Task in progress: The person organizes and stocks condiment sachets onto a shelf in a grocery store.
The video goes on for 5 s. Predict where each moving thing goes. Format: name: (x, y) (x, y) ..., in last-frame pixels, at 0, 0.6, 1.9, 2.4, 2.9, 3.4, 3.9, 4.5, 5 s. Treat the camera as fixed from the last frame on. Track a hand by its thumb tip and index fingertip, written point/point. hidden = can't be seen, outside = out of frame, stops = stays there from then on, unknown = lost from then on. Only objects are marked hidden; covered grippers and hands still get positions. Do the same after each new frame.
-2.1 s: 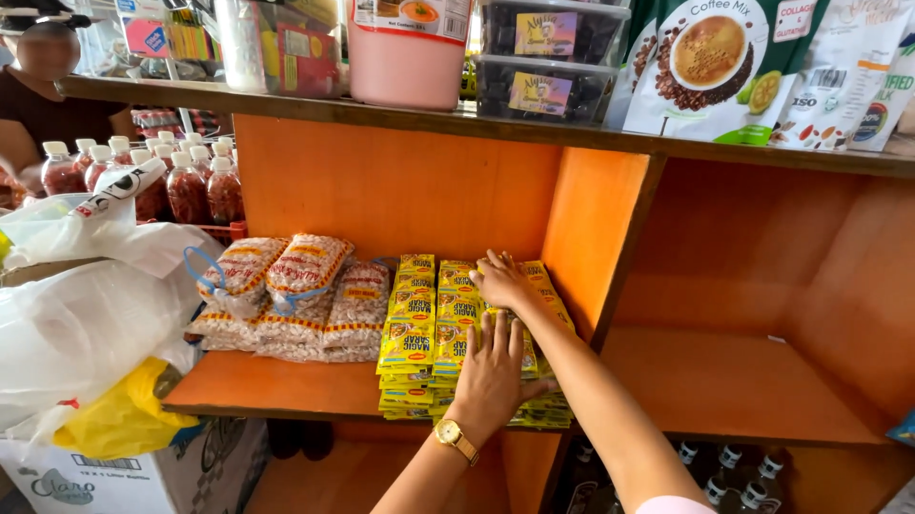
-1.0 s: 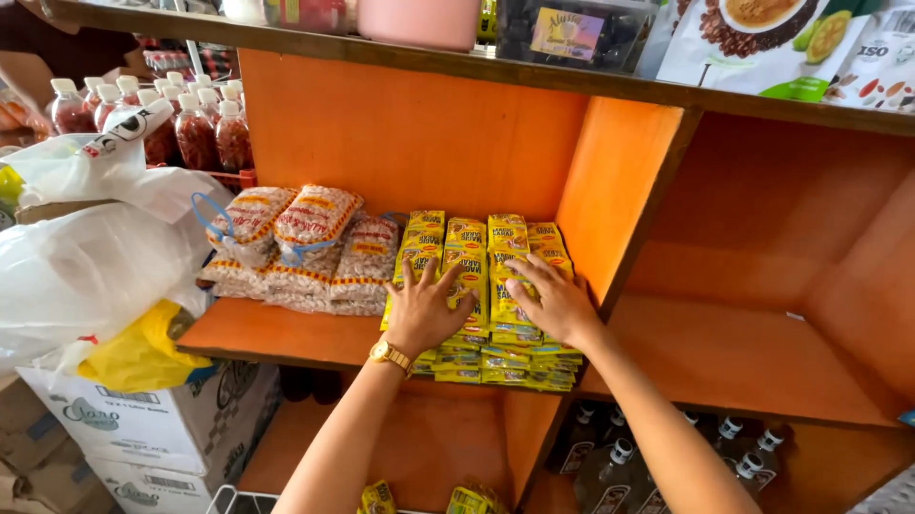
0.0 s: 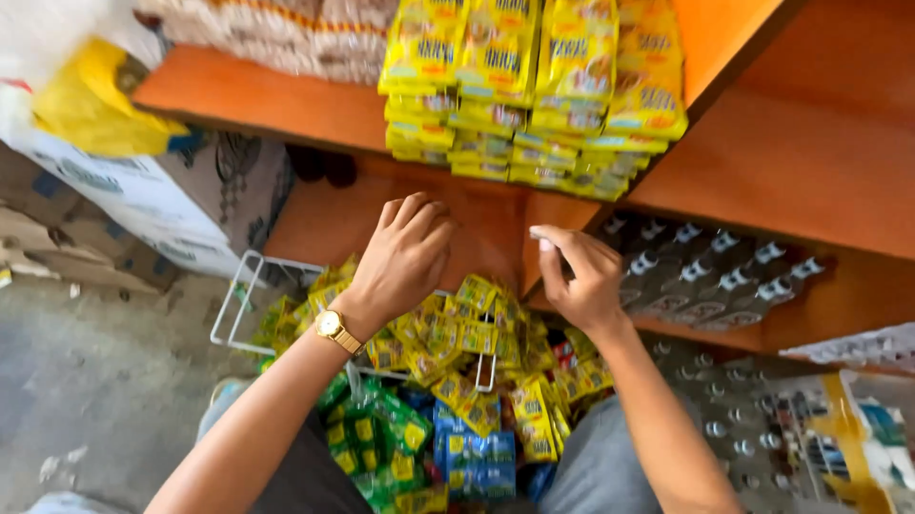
long yellow Magic Sarap sachet strip: hidden (468, 319) (476, 292) (456, 282) (463, 279) (483, 294) (476, 277) (402, 289) (385, 276)
left hand: (444, 247)/(456, 222) (431, 354)/(431, 348) (463, 317)/(455, 297) (427, 254)/(429, 262) (410, 262)/(413, 270) (490, 317)/(485, 273) (455, 249)/(464, 258) (336, 219)/(351, 222) (266, 210)/(284, 214)
right hand: (544, 240)/(535, 229) (506, 350)/(510, 347) (498, 304)/(491, 299) (476, 330)/(475, 321) (498, 299)/(490, 290) (499, 289)/(495, 285) (480, 314)/(479, 285) (457, 342)/(456, 345) (483, 315)/(477, 323)

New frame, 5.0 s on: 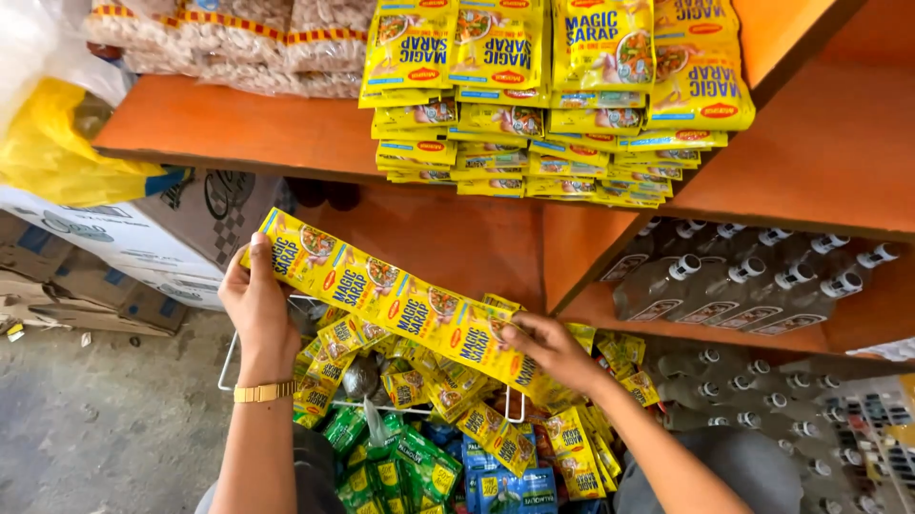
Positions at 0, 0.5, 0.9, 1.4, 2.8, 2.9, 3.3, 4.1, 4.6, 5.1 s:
long yellow Magic Sarap sachet strip: (393, 300) (430, 332) (476, 382) (539, 359) (559, 326) (570, 307) (608, 302) (429, 351) (488, 348) (489, 332)
left hand: (256, 239)/(277, 241) (384, 292)/(388, 299) (472, 339)/(468, 314) (530, 391)/(534, 356) (544, 399)/(539, 355) (555, 401)/(551, 360) (492, 350)/(489, 336) (388, 343)/(400, 313) (466, 354)/(469, 301) (491, 328)/(483, 305)
right hand: (504, 335)/(497, 342) (468, 372)/(474, 333) (478, 351)/(478, 336) (548, 289)/(546, 267) (633, 184)/(626, 159) (664, 157)/(650, 148) (847, 296)/(760, 246) (497, 365)/(479, 333) (505, 329)/(497, 298) (506, 310)/(519, 293)

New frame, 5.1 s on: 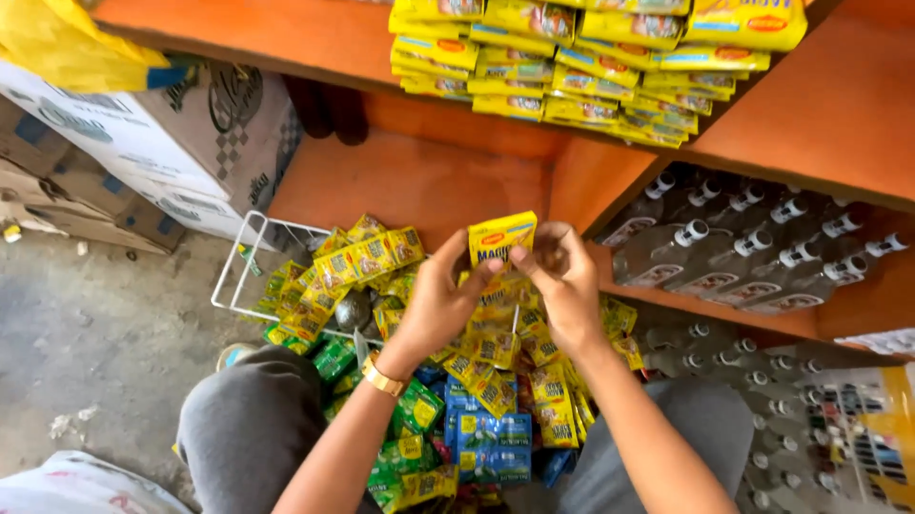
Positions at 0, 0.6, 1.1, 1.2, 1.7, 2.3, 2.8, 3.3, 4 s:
long yellow Magic Sarap sachet strip: (497, 271) (496, 261) (380, 231) (362, 229) (351, 259) (298, 264) (417, 256) (516, 270) (489, 293)
left hand: (501, 264)/(495, 241) (507, 263)/(506, 215) (342, 196)/(371, 161) (314, 198)/(344, 165) (292, 191)/(314, 174) (192, 211)/(221, 171) (311, 217)/(312, 216) (436, 281)/(437, 235) (461, 290)/(476, 252)
right hand: (517, 252)/(532, 238) (500, 266)/(500, 236) (451, 305)/(454, 262) (451, 310)/(449, 275) (427, 353)/(425, 304) (431, 343)/(426, 310) (515, 272)/(499, 242) (528, 257)/(529, 235) (518, 267)/(511, 246)

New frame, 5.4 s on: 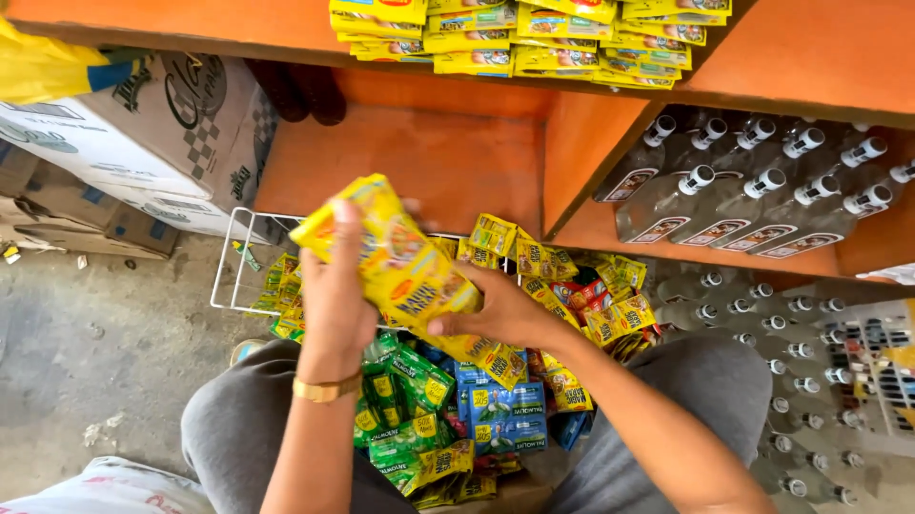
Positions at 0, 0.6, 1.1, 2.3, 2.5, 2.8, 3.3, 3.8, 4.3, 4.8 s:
long yellow Magic Sarap sachet strip: (396, 260) (351, 282) (341, 281) outside outside outside outside outside outside outside
left hand: (352, 207)/(388, 194) (213, 200)/(252, 188) (166, 217)/(214, 194) (652, 148)/(652, 156) (657, 87)/(659, 102) (686, 7)/(687, 44) outside outside (572, 64)/(590, 14) (505, 292)/(512, 284)
right hand: (433, 327)/(427, 276) (431, 356)/(425, 320) (454, 345)/(438, 313) outside outside outside outside outside outside (550, 253)/(546, 250)

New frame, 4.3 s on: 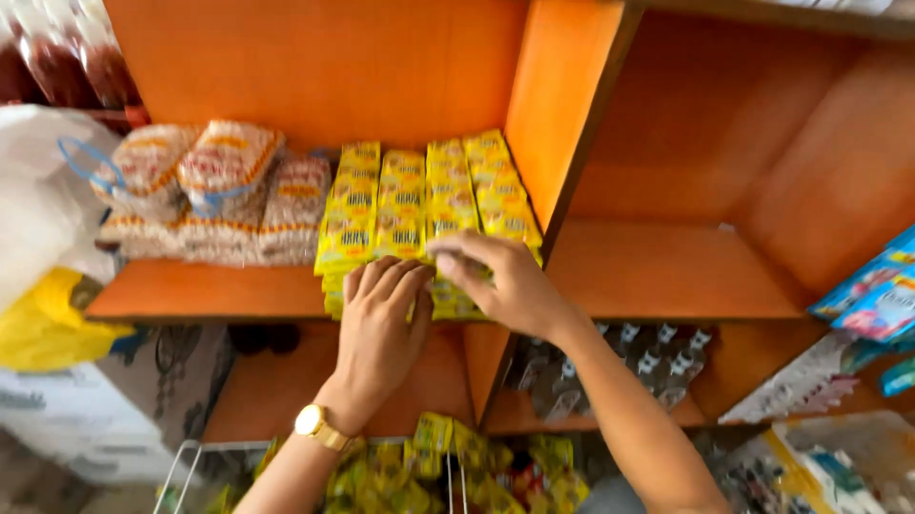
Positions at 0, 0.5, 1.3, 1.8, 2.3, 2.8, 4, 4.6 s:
yellow Magic Sarap sachet strip: hidden hidden (464, 414) (465, 393) (429, 393) (414, 388) (329, 375) (347, 374)
left hand: (428, 291)/(433, 268) (426, 447)/(432, 439) (413, 494)/(413, 484) (417, 426)/(412, 406) (415, 405)/(422, 407) (387, 382)/(381, 383) (234, 354)/(226, 362) (266, 360)/(259, 370)
right hand: (442, 259)/(435, 243) (463, 408)/(460, 406) (460, 436)/(469, 433) (485, 397)/(487, 398) (456, 402)/(449, 405) (452, 407)/(443, 382) (440, 410)/(441, 407) (439, 411)/(436, 404)

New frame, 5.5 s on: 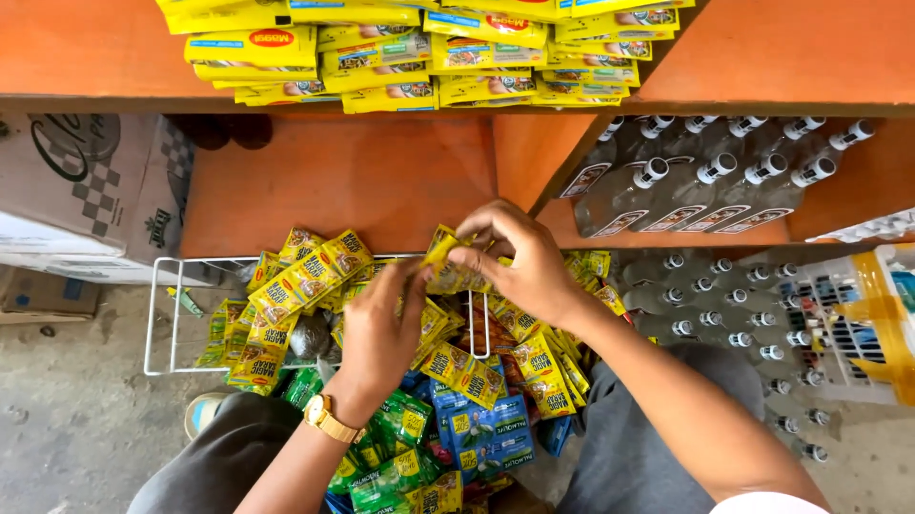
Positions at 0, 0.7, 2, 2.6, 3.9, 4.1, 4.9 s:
yellow Magic Sarap sachet strip: (446, 261) (351, 250) (450, 272) (441, 280) (316, 234) (305, 239) (325, 274)
left hand: (425, 277)/(421, 262) (230, 225)/(232, 227) (432, 310)/(432, 257) (408, 277)/(407, 250) (305, 239)/(310, 215) (275, 234)/(282, 209) (228, 226)/(241, 217)
right hand: (455, 258)/(461, 236) (442, 295)/(432, 275) (456, 250)/(456, 224) (449, 276)/(438, 239) (420, 329)/(408, 274) (423, 329)/(414, 275) (432, 320)/(416, 297)

